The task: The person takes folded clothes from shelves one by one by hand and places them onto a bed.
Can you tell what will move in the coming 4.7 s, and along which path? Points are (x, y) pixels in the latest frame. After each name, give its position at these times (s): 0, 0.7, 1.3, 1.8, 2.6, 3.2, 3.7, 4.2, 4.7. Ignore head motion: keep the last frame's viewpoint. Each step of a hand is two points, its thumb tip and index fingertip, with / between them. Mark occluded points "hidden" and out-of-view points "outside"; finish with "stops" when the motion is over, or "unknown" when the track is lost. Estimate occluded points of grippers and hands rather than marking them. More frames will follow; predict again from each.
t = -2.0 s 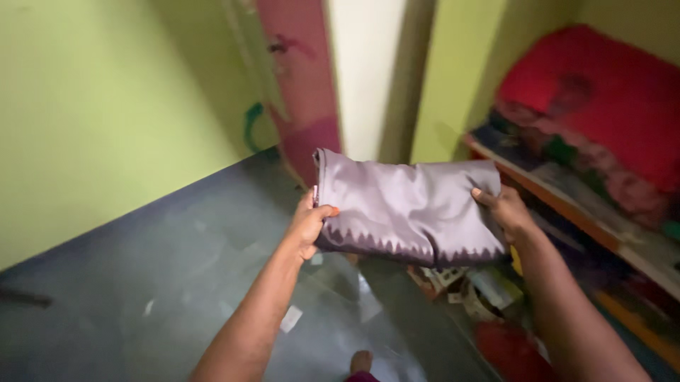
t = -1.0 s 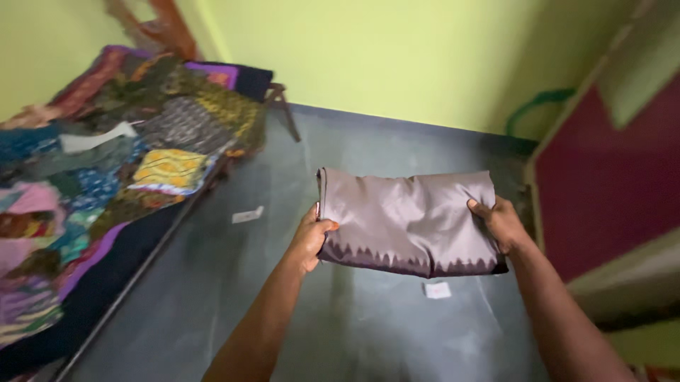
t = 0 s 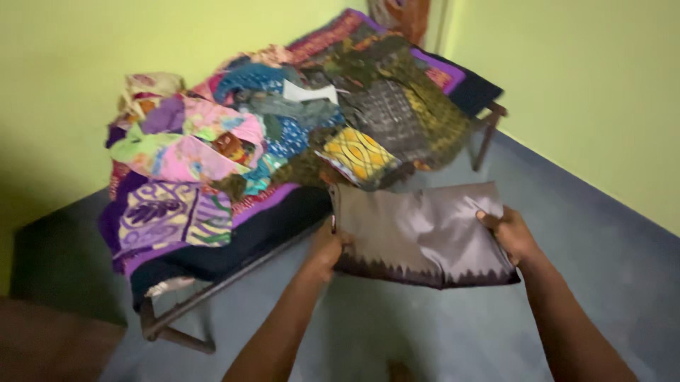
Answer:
folded mauve satin cloth with dark border: (423, 235) (349, 145) (325, 99) (353, 97) (372, 106) (372, 105) (360, 111) stops
left hand: (349, 239)/(348, 224) (311, 181)/(306, 169) (312, 139)/(318, 131) (337, 140)/(341, 133) (355, 162)/(366, 149) (357, 166)/(366, 150) (358, 167)/(366, 152) (347, 160)/(355, 146) (357, 149)/(360, 130)
right hand: (479, 212)/(478, 211) (404, 149)/(405, 149) (391, 137)/(394, 142) (404, 157)/(405, 162) (404, 170)/(425, 158) (384, 166)/(399, 157) (383, 171)/(398, 158) (387, 179)/(399, 165) (384, 169)/(400, 155)

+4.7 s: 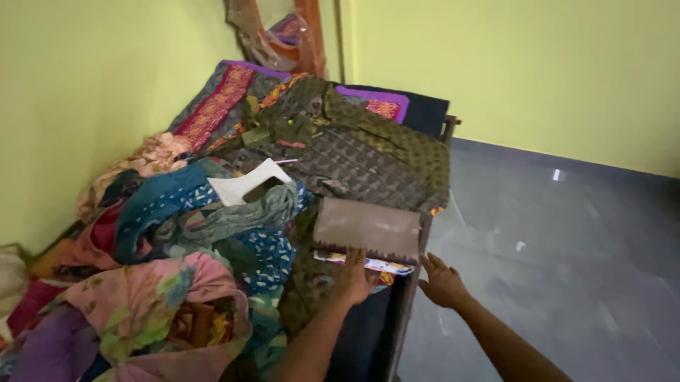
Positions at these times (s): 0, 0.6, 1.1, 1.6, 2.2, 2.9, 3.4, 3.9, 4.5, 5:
left hand: (373, 274)/(361, 247) (419, 285)/(413, 255) (610, 360)/(609, 320) outside outside outside unknown
right hand: (421, 283)/(424, 255) (513, 323)/(525, 290) outside outside outside unknown

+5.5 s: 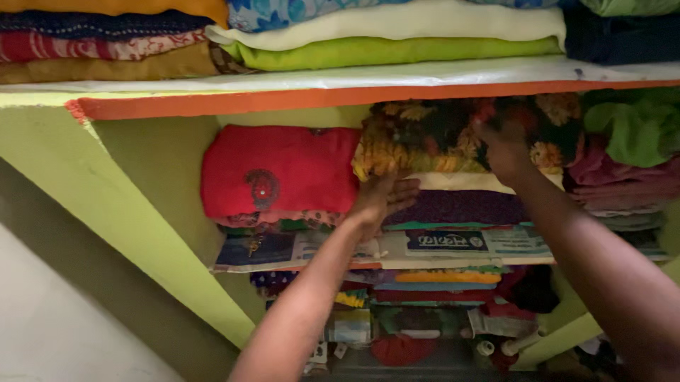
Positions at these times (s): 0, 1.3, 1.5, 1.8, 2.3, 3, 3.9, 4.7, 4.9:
dark green cloth with orange flowers: (473, 134) (435, 219) (421, 239) (381, 257) (303, 313) outside hidden hidden hidden
left hand: (393, 166)/(406, 169) (373, 223)/(376, 226) (363, 242)/(370, 248) (322, 280)/(323, 271) outside/(236, 369) outside unknown
right hand: (479, 129)/(482, 140) (524, 214)/(519, 205) (491, 228)/(489, 217) (445, 236)/(443, 224) (364, 273)/(359, 260) outside unknown

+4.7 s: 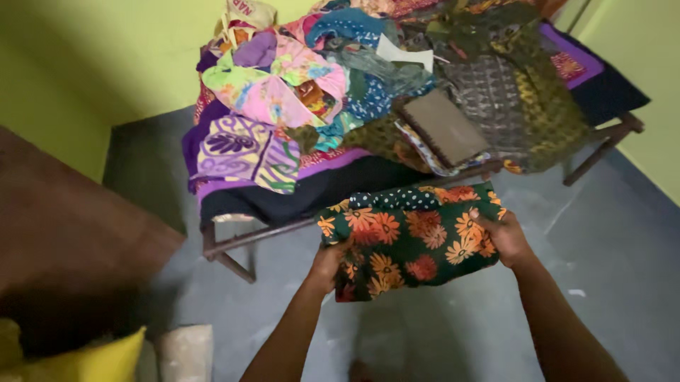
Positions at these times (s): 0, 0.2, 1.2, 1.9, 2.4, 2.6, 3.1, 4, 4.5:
dark green cloth with orange flowers: (409, 240) (372, 211) (365, 113) (377, 138) (392, 160) (397, 161) (402, 151) stops
left hand: (352, 235)/(358, 232) (326, 209)/(334, 216) (341, 136)/(342, 133) (357, 177)/(365, 171) (366, 188)/(369, 187) (371, 181)/(368, 176) (384, 173)/(392, 159) (395, 165)/(400, 159) (394, 190)/(401, 176)
right hand: (474, 214)/(469, 213) (440, 195)/(436, 194) (424, 134)/(426, 144) (420, 193)/(421, 195) (420, 213)/(421, 216) (427, 213)/(430, 219) (424, 214)/(438, 206) (435, 199)/(447, 197) (404, 203)/(419, 193)

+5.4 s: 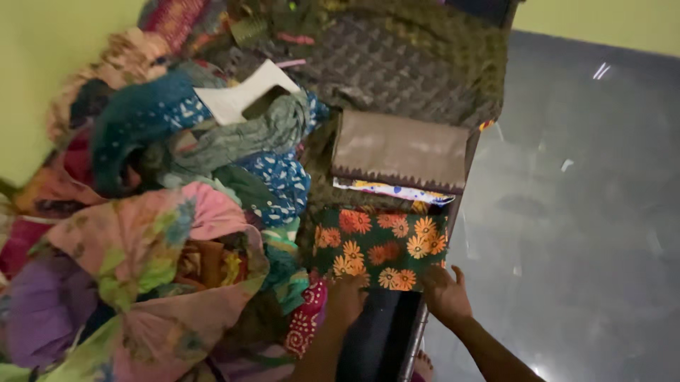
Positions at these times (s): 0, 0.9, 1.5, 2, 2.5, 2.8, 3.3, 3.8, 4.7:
left hand: (365, 295)/(365, 283) (357, 252)/(344, 214) (587, 337)/(587, 282) outside outside outside unknown
right hand: (428, 287)/(424, 277) (482, 286)/(502, 245) outside outside outside unknown

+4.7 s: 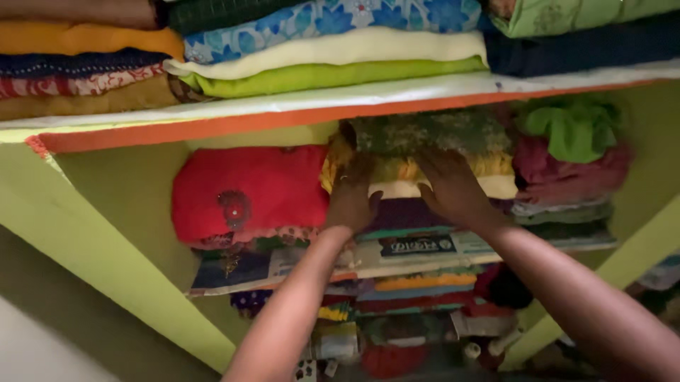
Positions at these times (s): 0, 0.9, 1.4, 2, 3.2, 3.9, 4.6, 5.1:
olive green cloth with gold embroidery: (427, 134) (434, 136) (434, 151) (433, 162) (413, 170) (413, 169) (402, 171) (403, 168)
left hand: (378, 193)/(372, 156) (375, 181)/(372, 165) (350, 149)/(360, 155) (364, 161)/(358, 156) (329, 155)/(339, 153) (361, 145)/(346, 142) (329, 157)/(327, 160) (328, 161)/(325, 174)
right hand: (422, 186)/(416, 153) (401, 142)/(393, 117) (420, 188)/(406, 161) (426, 126)/(429, 94) (435, 105)/(445, 85) (422, 109)/(432, 90) (427, 130)/(447, 123) (443, 126)/(466, 98)

